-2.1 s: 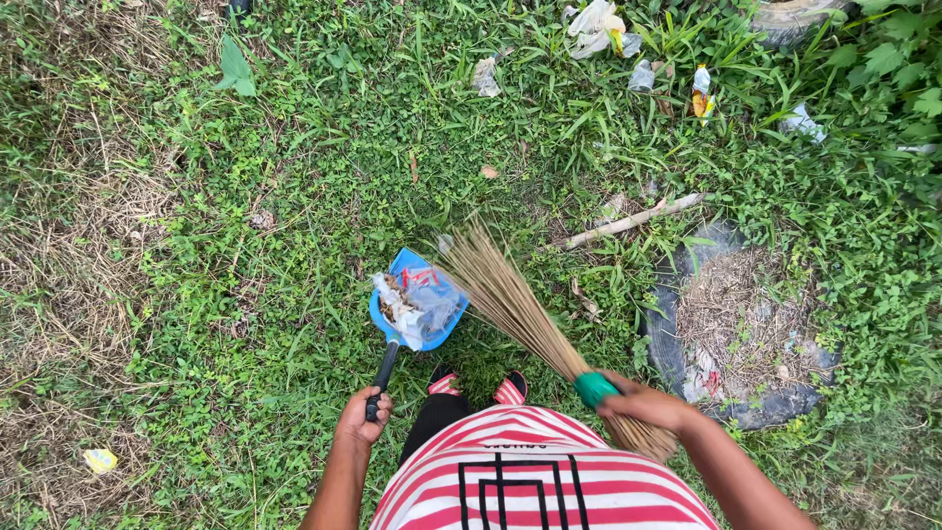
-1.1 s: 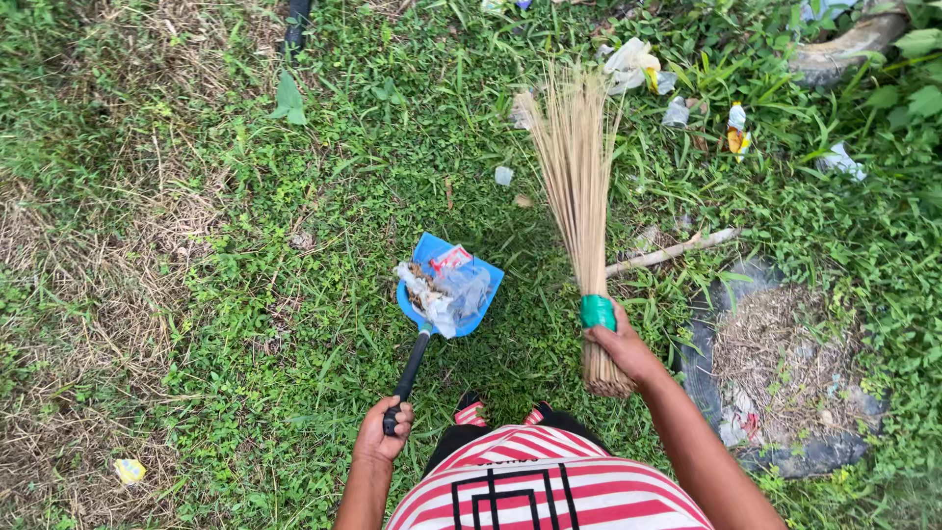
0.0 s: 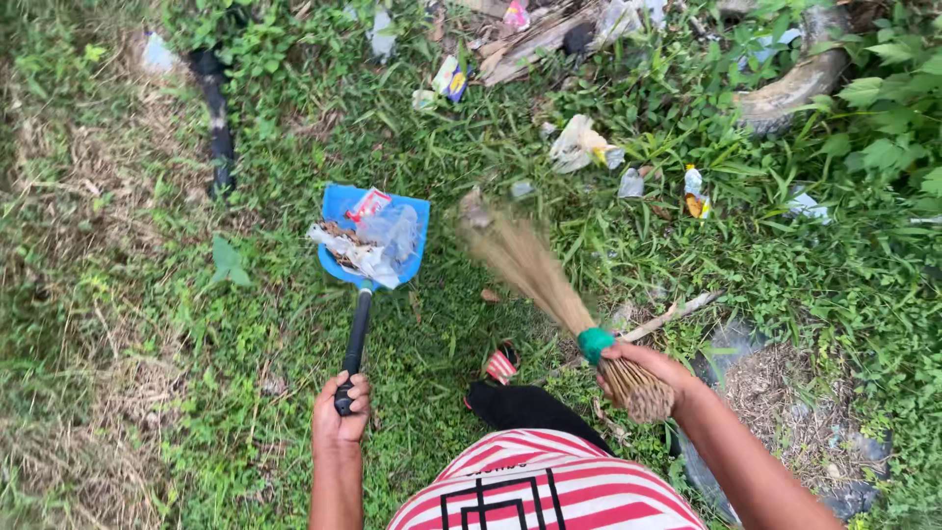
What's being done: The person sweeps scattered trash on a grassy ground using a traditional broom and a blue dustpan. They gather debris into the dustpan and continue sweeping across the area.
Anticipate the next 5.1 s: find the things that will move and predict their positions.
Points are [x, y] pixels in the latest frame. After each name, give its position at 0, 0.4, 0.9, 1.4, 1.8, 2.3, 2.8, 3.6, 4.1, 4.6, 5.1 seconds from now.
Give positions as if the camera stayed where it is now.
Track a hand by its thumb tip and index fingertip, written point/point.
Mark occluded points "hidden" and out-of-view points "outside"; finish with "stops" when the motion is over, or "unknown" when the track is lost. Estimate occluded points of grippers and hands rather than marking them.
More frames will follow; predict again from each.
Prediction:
stick broom with green band: [559, 300] [581, 173] [530, 111] [446, 79] outside outside outside outside outside outside outside
blue dustpan: [372, 243] [372, 159] [362, 137] [332, 109] [321, 88] [343, 71] [368, 24] outside outside outside outside
crumpled white paper with brown scraps: [353, 252] [349, 190] [353, 186] [341, 174] [335, 159] [346, 156] [363, 121] [376, 96] [373, 84] [399, 66] outside
red and white wrapper: [368, 206] [364, 141] [369, 142] [361, 138] [354, 122] [367, 121] [384, 86] [397, 63] [394, 51] [425, 33] outside
clear plastic bag: [390, 233] [388, 172] [391, 171] [381, 164] [374, 146] [387, 147] [401, 111] [417, 91] [414, 80] [440, 65] [487, 1]
purple and yellow packet: [450, 78] [450, 78] [450, 78] [450, 78] [457, 51] [458, 55] stops
left hand: [341, 374]/[351, 374] [337, 304]/[347, 306] [328, 236]/[337, 240] [306, 193]/[313, 200] [302, 185]/[309, 192] [322, 151]/[329, 160] [347, 106]/[354, 116] [364, 73]/[370, 84] [366, 72]/[370, 81] [382, 46]/[386, 57] outside
right hand: [612, 353]/[602, 357] [598, 250]/[598, 229] [559, 141]/[555, 153] [478, 99]/[478, 121] [459, 51]/[475, 31] outside/[447, 3] outside/[523, 1] outside outside outside outside

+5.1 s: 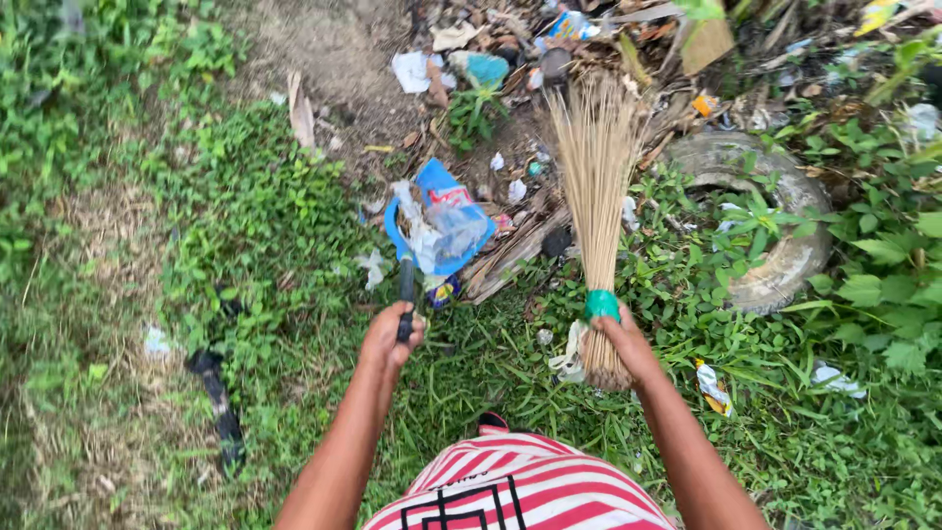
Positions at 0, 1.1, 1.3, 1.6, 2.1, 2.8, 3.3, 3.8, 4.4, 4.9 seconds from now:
stick broom with green band: [599, 228] [664, 395] [667, 459] [679, 529] outside outside outside [624, 521] [602, 490] [638, 399]
blue dustpan: [436, 228] [543, 181] [542, 288] [535, 360] [517, 361] [531, 398] [530, 394] [524, 392] [503, 397] [500, 399]
crumpled white paper with brown scraps: [417, 228] [546, 155] [571, 140] stops
red and white wrapper: [449, 197] [506, 182] [516, 179] stops
clear plastic bag: [458, 231] [483, 180] [488, 170] stops
cream plastic bag: [570, 355] [570, 355] [570, 355] [570, 355] [570, 355] [570, 355] [574, 353] [562, 351] [540, 353] [491, 370]
orange and white snack wrapper: [712, 387] [712, 387] [712, 387] [712, 387] [712, 387] [694, 379] [602, 343] [568, 341] [509, 340] [461, 379]
yellow-orange and white snack packet: [613, 358] [613, 358] [613, 358] [613, 358] [613, 358] [613, 358] [591, 337] [562, 309] [547, 309] [547, 309]
clear plastic cup: [644, 385] [644, 385] [644, 385] [644, 385] [644, 385] [622, 384] [580, 379] [561, 370] [518, 387] [511, 402]
left hand: [408, 302]/[408, 309] [479, 267]/[477, 253] [479, 320]/[475, 321] [476, 370]/[473, 371] [462, 384]/[462, 382] [481, 394]/[482, 399] [478, 393]/[478, 396] [482, 394]/[482, 398] [458, 411]/[460, 413] [443, 423]/[443, 426]
right hand: [602, 318]/[601, 300] [598, 503]/[642, 484] outside outside outside outside outside outside outside/[620, 524] outside/[692, 461]

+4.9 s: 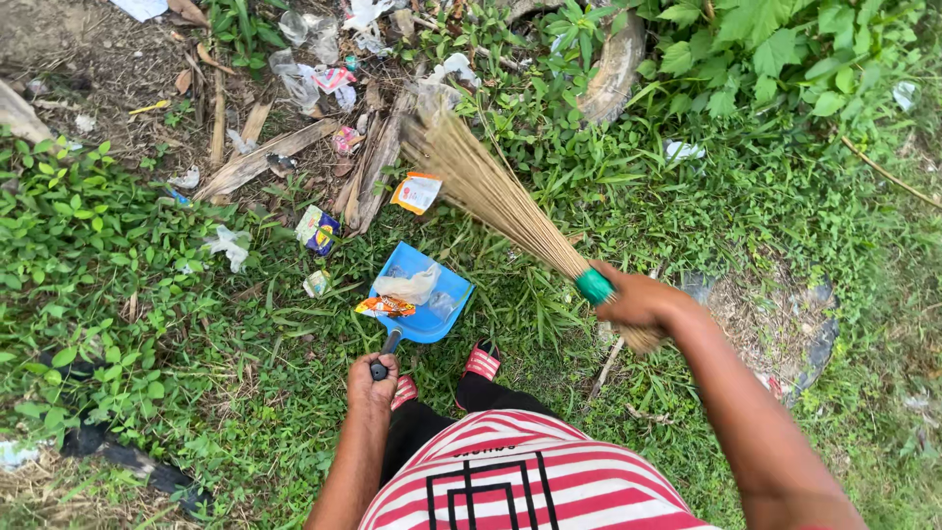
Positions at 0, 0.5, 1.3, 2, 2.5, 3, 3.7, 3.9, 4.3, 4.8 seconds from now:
stick broom with green band: [530, 228] [561, 243] [577, 240] [512, 176] [564, 214] [503, 328] [434, 217] [443, 93] outside outside
blue dustpan: [419, 299] [413, 300] [411, 299] [414, 296] [418, 295] [407, 304] [295, 128] outside outside outside
cream plastic bag: [409, 284] [407, 287] [408, 288] [408, 287] [407, 288] [406, 304] [318, 124] [294, 5] outside outside
orange and white snack wrapper: [386, 306] [385, 309] [386, 310] [386, 308] [386, 307] [387, 320] [280, 128] outside outside outside
yellow-orange and white snack packet: [417, 191] [409, 226] [422, 232] [423, 222] [422, 233] [406, 278] [336, 89] outside outside outside
left hand: [377, 348]/[378, 351] [372, 348]/[376, 351] [369, 344]/[371, 345] [378, 340]/[382, 342] [390, 330]/[393, 329] [399, 334]/[402, 336] [330, 204]/[335, 209] [339, 112]/[315, 97] [349, 13]/outside [317, 69]/[271, 54]
right hand: [598, 319]/[592, 257] [648, 318]/[622, 256] [676, 292]/[640, 236] [562, 240]/[550, 195] [644, 286]/[632, 231] [573, 418]/[563, 355] [488, 335]/[496, 265] [493, 228]/[510, 168] [548, 107]/[567, 50] [522, 98]/[514, 57]

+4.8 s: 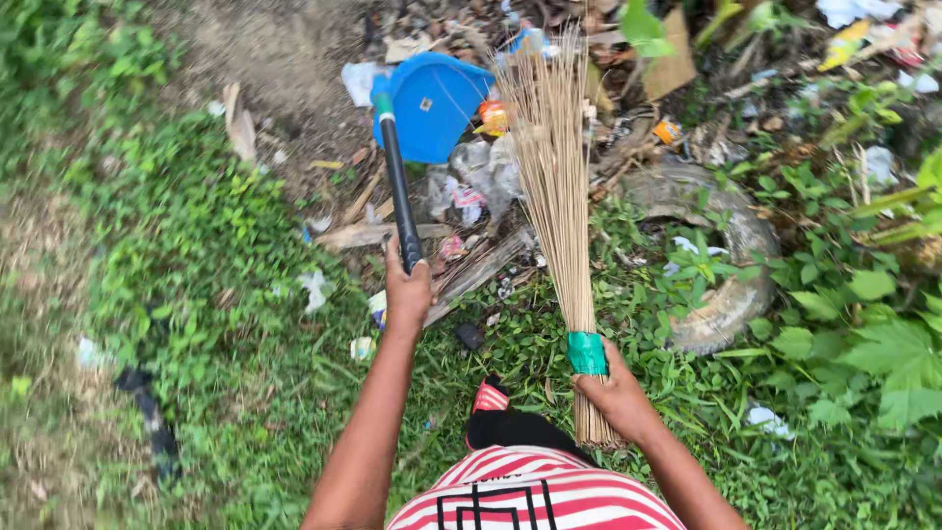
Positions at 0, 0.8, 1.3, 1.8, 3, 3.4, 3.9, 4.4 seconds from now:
stick broom with green band: [565, 243] [438, 379] [447, 369] [446, 334] [429, 158] [414, 300] [493, 256] [564, 225]
blue dustpan: [427, 110] [288, 495] [324, 457] [325, 415] [323, 368] [344, 360] [350, 344] [359, 345]
yellow-orange and white snack packet: [537, 188] [500, 246] stops
purple and yellow packet: [378, 306] [389, 320] [473, 229] [473, 229] [473, 229] [473, 229] hidden hidden
left hand: [424, 263]/[398, 235] outside [342, 512]/[345, 513] [341, 483]/[348, 482] [332, 452]/[341, 451] [345, 424]/[350, 424] [353, 413]/[360, 416] [350, 425]/[356, 426]
right hand: [575, 376]/[589, 332] [469, 409]/[470, 418] [479, 383]/[475, 384] [471, 406]/[476, 395] [433, 226]/[438, 222] [457, 333]/[457, 332] [503, 333]/[501, 325] [538, 301]/[543, 299]

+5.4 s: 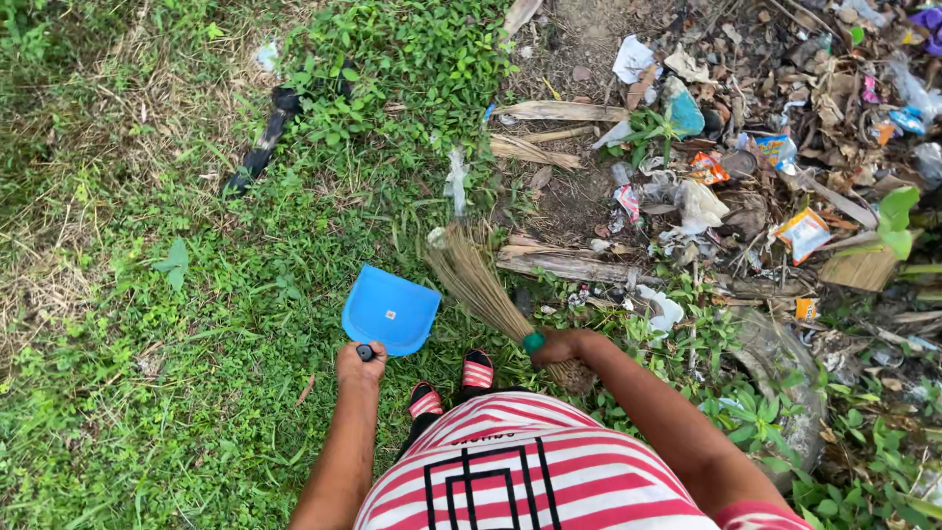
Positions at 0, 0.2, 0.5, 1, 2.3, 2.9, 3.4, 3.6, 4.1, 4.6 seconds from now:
stick broom with green band: [497, 306] [519, 303] [495, 291] [480, 258] [653, 77] [681, 54] outside outside outside outside
blue dustpan: [390, 314] [390, 315] [386, 318] [381, 316] [508, 72] [604, 15] outside outside outside outside
white paper sheet: [633, 59] [633, 59] [633, 59] [633, 59] [633, 59] outside outside outside [814, 4] [814, 4]
crumpled cream paper: [686, 65] [686, 65] [686, 65] [686, 65] [686, 65] [686, 65] [771, 39] [818, 24] [842, 11] [842, 11]
left hand: [359, 336]/[361, 329] [360, 350]/[363, 347] [362, 351]/[367, 350] [353, 343]/[357, 344] [453, 138]/[455, 146] [535, 72]/[533, 79] [587, 6]/[585, 16] outside outside outside
right hand: [529, 363]/[528, 326] [584, 357]/[575, 318] [527, 355]/[528, 315] [537, 325]/[537, 294] [680, 102]/[662, 100] [703, 85]/[686, 92] [781, 16]/[771, 26] outside/[748, 10] [802, 7]/[774, 24] outside

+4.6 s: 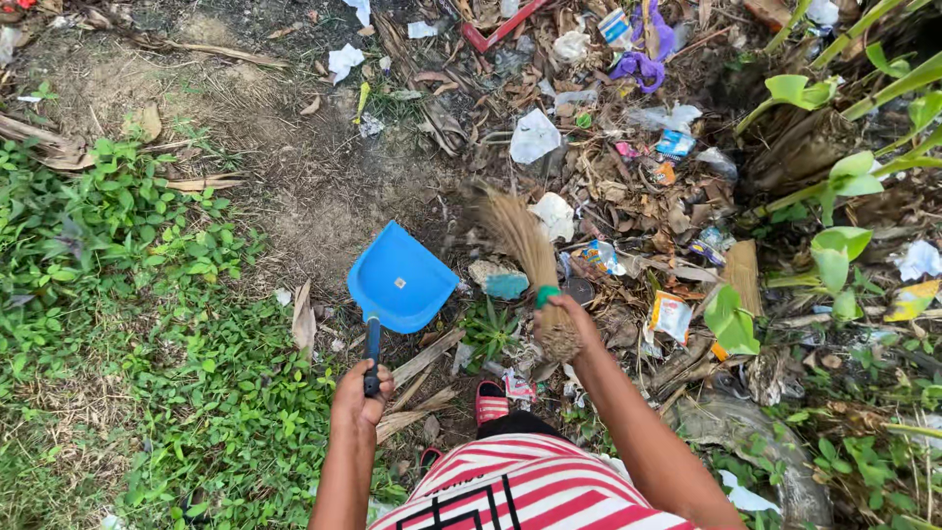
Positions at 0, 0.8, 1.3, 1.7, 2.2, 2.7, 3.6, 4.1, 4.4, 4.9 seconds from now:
stick broom with green band: [536, 265] [550, 210] [459, 194] [393, 182] [357, 65] [167, 15] outside outside outside outside
blue dustpan: [400, 283] [400, 252] [377, 231] [342, 212] [290, 199] [122, 127] outside outside outside outside
crumpled cream paper: [552, 216] [732, 251] [732, 257] [732, 257] [732, 257] hidden hidden hidden hidden hidden
left hand: [370, 358]/[374, 362] [372, 326]/[375, 330] [364, 307]/[371, 313] [342, 288]/[349, 292] [283, 270]/[289, 275] [147, 225]/[163, 229] outside outside outside outside
right hand: [551, 296]/[541, 298] [569, 240]/[558, 242] [498, 223]/[493, 231] [437, 252]/[431, 244] [381, 145]/[387, 146] [214, 51]/[225, 70] outside outside outside outside

